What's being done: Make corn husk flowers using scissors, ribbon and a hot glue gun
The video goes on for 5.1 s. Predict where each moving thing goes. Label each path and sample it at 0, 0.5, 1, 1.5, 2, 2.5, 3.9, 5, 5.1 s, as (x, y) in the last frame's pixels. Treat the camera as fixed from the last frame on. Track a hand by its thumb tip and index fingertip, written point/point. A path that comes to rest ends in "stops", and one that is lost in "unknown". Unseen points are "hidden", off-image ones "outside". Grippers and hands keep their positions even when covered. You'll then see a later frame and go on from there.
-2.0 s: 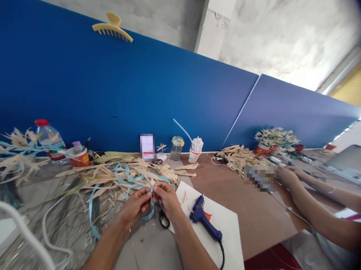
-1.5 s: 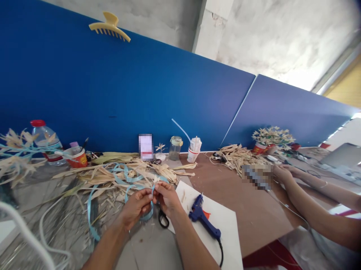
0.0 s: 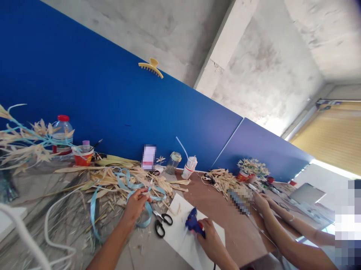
blue hot glue gun: (193, 224) (189, 209) (166, 206) (164, 205) (163, 205) (162, 205) (186, 213) stops
small corn husk flower with ribbon-wrapped stem: (151, 185) (150, 186) (151, 190) (152, 190) (152, 190) (152, 190) (152, 192) (161, 187) (162, 186)
right hand: (200, 233)/(196, 224) (183, 217)/(178, 212) (161, 216)/(160, 214) (161, 213)/(160, 212) (161, 213)/(160, 214) (160, 214)/(160, 215) (176, 200)/(173, 202) (157, 192)/(163, 180) (157, 193)/(164, 179)

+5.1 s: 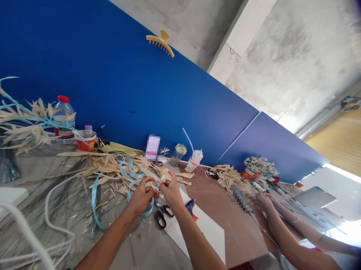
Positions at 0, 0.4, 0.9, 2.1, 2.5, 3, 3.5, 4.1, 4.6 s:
light blue ribbon: (151, 204) (151, 204) (151, 207) (151, 205) (151, 203) (152, 199) (151, 195) stops
small corn husk flower with ribbon-wrapped stem: (164, 178) (164, 176) (163, 177) (157, 178) (163, 177) (174, 168) (171, 148) (167, 148) (166, 148)
left hand: (157, 188)/(154, 180) (157, 187)/(154, 178) (156, 187)/(155, 179) (154, 185)/(153, 177) (158, 186)/(157, 180) (155, 183)/(153, 185) stops
right hand: (159, 185)/(167, 171) (164, 188)/(167, 174) (159, 188)/(162, 178) (164, 185)/(163, 183) (158, 182)/(157, 185) (166, 172)/(167, 175) (170, 153)/(169, 154) (166, 157)/(164, 156) unknown

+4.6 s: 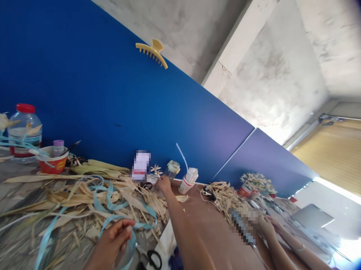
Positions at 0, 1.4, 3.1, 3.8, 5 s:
small corn husk flower with ribbon-wrapped stem: (157, 170) hidden hidden hidden (132, 188)
small round white container: (152, 179) (156, 177) (136, 217) hidden (153, 182)

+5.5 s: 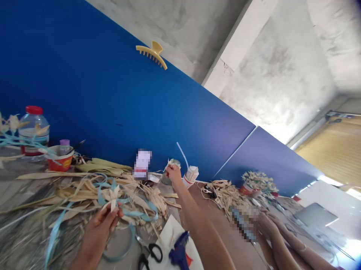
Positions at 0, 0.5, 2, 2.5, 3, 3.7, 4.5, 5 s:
small corn husk flower with ribbon-wrapped stem: (168, 165) (156, 171) hidden hidden hidden hidden hidden hidden
pale folded corn husk piece: (114, 198) (116, 199) (118, 198) (118, 199) (119, 198) (123, 200) (127, 204) (128, 204)
left hand: (120, 205)/(121, 204) (122, 206)/(120, 206) (124, 207)/(123, 207) (124, 208)/(124, 208) (124, 208)/(124, 208) (128, 212)/(128, 211) (131, 211)/(129, 219) (131, 211)/(129, 218)
right hand: (165, 168)/(164, 169) (157, 176)/(155, 176) (156, 183)/(157, 180) (153, 182)/(158, 178) (148, 178)/(157, 175) (174, 180)/(171, 189) (155, 170)/(157, 172) (157, 172)/(155, 173)

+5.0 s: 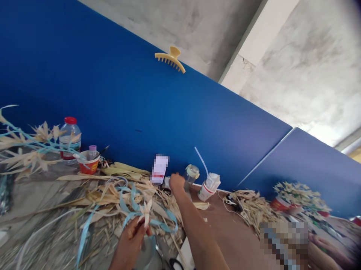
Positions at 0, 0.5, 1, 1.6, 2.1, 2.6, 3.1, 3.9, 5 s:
black-handled scissors: (169, 263) (169, 263) (169, 263) (169, 263) (169, 263) (169, 263) (169, 263) outside outside
pale folded corn husk piece: (147, 211) (147, 213) (147, 212) (147, 212) (149, 212) (147, 212) (148, 217) (150, 226) (148, 218)
right hand: (174, 178)/(172, 178) (174, 179)/(171, 176) (174, 179)/(173, 177) (176, 178)/(175, 178) (173, 182)/(171, 182) (178, 187)/(175, 177) outside/(208, 268) outside/(172, 253) outside

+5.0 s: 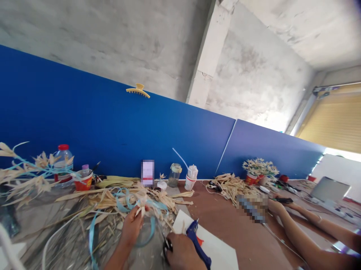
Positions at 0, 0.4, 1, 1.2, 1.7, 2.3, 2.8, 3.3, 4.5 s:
black-handled scissors: (165, 241) (177, 236) (154, 219) (157, 217) (162, 220) (161, 225) (160, 225) (159, 226) (157, 226)
pale folded corn husk piece: (142, 205) (140, 204) (142, 206) (141, 207) (135, 205) (135, 206) (136, 205) (134, 206) (133, 208)
left hand: (147, 207)/(148, 209) (147, 207)/(147, 209) (147, 207)/(147, 211) (145, 207)/(146, 213) (139, 207)/(140, 213) (139, 208)/(140, 213) (140, 209)/(140, 214) (139, 208)/(139, 213) (136, 208)/(139, 209)
right hand: (172, 253)/(167, 244) (175, 239)/(170, 236) (151, 225)/(147, 215) (152, 224)/(150, 217) (162, 225)/(157, 226) (161, 233)/(156, 232) (159, 234)/(155, 232) (157, 234)/(153, 231) (156, 233)/(153, 235)

